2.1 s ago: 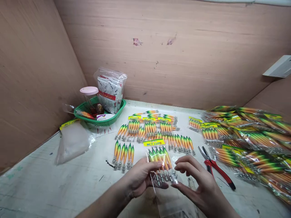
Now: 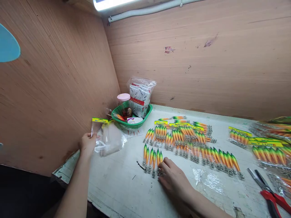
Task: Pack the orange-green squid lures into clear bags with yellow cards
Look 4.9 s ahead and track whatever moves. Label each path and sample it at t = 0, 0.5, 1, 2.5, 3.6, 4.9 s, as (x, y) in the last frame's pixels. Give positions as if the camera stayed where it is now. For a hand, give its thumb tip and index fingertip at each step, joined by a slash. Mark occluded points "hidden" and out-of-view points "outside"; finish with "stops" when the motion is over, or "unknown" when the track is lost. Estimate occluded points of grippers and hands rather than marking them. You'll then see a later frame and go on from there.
clear bag with yellow card: (97, 131) (151, 131) (158, 141) (164, 147) (166, 155) (166, 152)
pair of orange-green squid lures: (160, 160) (164, 169) hidden (170, 152) stops
left hand: (97, 133)/(97, 133) (149, 135)/(146, 131) (161, 147)/(158, 143) (165, 151)/(176, 151) (171, 158)/(178, 159) (164, 150)/(175, 149)
right hand: (166, 177)/(161, 173) (172, 185)/(168, 186) unknown

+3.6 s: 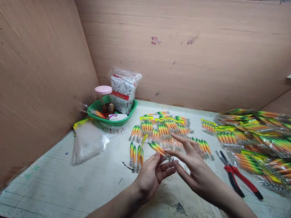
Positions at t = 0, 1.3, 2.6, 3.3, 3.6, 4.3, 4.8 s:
clear bag with yellow card: (156, 150) (155, 147) (158, 148) (156, 152) (156, 152) (155, 153) (131, 136)
pair of orange-green squid lures: (158, 150) (160, 149) (158, 147) (157, 154) (157, 152) (156, 157) (132, 135)
left hand: (161, 152)/(168, 152) (153, 145)/(165, 143) (160, 151)/(167, 149) (156, 149)/(160, 144) (158, 151)/(163, 147) (154, 147)/(159, 144) (126, 129)/(133, 125)
right hand: (176, 161)/(166, 150) (180, 160)/(171, 151) (180, 161)/(168, 154) (176, 165)/(170, 163) (178, 164)/(172, 162) (181, 159)/(171, 157) (147, 173)/(143, 166)

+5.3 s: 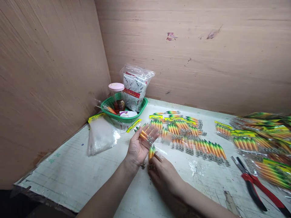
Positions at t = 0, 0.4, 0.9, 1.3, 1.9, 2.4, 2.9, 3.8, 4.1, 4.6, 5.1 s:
clear bag with yellow card: (144, 134) (145, 136) (153, 142) (158, 143) (156, 144) (158, 145) (155, 141) (145, 134) (148, 136) (162, 149) (162, 151)
pair of orange-green squid lures: (144, 134) (144, 136) (152, 142) (156, 146) (154, 146) (155, 148) (152, 146) (142, 136) (146, 138) (158, 151) (159, 154)
pair of orange-green squid lures: (151, 154) (159, 163) (185, 169) (168, 145) (163, 142) (163, 143) (157, 141) (147, 130) (151, 132) (166, 147) (167, 149)
orange-green squid lure: hidden hidden hidden hidden hidden hidden hidden (149, 157) (185, 176) (184, 151) (183, 152)
left hand: (143, 128)/(149, 124) (144, 128)/(150, 126) (153, 134)/(160, 133) (158, 138)/(165, 137) (156, 136)/(163, 137) (158, 139)/(165, 138) (159, 138)/(163, 135) (146, 129)/(150, 124) (150, 132)/(154, 128) (165, 145)/(169, 145) (167, 148)/(170, 146)
right hand: (154, 169)/(150, 167) (166, 176)/(162, 180) (204, 198)/(196, 206) (184, 166)/(174, 164) (180, 162)/(171, 154) (179, 157)/(175, 160) (168, 184)/(167, 190) (154, 166)/(152, 164) (202, 192)/(201, 189) (198, 172)/(188, 167) (200, 175)/(189, 168)

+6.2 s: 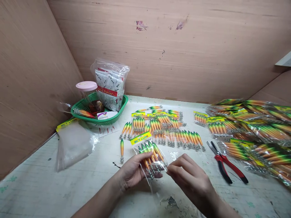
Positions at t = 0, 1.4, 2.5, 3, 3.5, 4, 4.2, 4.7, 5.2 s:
clear bag with yellow card: (149, 155) (154, 160) (155, 169) (154, 170) (155, 170) (155, 170) (155, 171) (154, 172) (154, 174)
pair of orange-green squid lures: (145, 158) (148, 163) hidden hidden hidden hidden hidden hidden hidden
orange-green squid lure: (159, 153) (162, 156) hidden hidden hidden hidden hidden (160, 167) (161, 169)
left hand: (153, 154)/(159, 155) (155, 157)/(160, 158) (165, 199)/(167, 172) (162, 194)/(167, 174) (164, 191)/(166, 174) (164, 187)/(166, 172) (164, 189)/(166, 173) (152, 197)/(161, 171) (150, 202)/(143, 179)
right hand: (174, 172)/(167, 172) (178, 175)/(177, 177) (175, 191)/(174, 197) (177, 188)/(171, 191) (174, 187)/(173, 194) (174, 191)/(169, 189) (173, 190)/(170, 191) (169, 188)/(169, 194) (167, 205)/(165, 211)

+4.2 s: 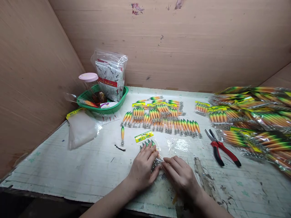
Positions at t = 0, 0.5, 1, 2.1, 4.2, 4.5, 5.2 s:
clear yellow-card bag of lures: (155, 113) (155, 113) (155, 113) (155, 113) (155, 113) (155, 113) (163, 123)
clear bag with yellow card: (149, 150) (148, 151) (149, 152) (147, 151) (221, 117) (217, 114) (217, 114)
left hand: (157, 166)/(160, 154) (147, 171)/(156, 152) (144, 174)/(139, 158) (142, 181)/(150, 182) unknown
right hand: (165, 166)/(162, 167) (160, 164)/(162, 170) (158, 176)/(156, 181) (169, 183)/(157, 178) (222, 116)/(226, 113) (182, 132)/(180, 131) (181, 137)/(175, 137)

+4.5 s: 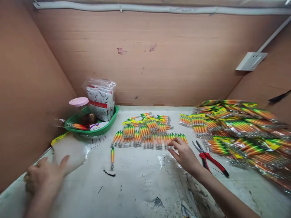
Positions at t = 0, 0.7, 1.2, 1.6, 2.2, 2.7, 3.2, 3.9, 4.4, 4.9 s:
clear yellow-card bag of lures: (145, 130) (152, 140) (146, 177) (142, 178) (145, 177) (140, 171) (142, 177) (144, 180) (151, 169) (197, 123)
left hand: (71, 150)/(68, 147) (148, 148)/(152, 148) outside outside (139, 213)/(145, 217) (150, 196)/(158, 178) outside/(143, 215) (133, 192)/(136, 203) unknown
right hand: (170, 147)/(168, 146) (167, 153)/(162, 154) outside outside outside/(157, 215) (161, 209)/(157, 212) (165, 202)/(160, 207) (158, 189)/(158, 196) (162, 187)/(162, 175) (186, 121)/(190, 118)

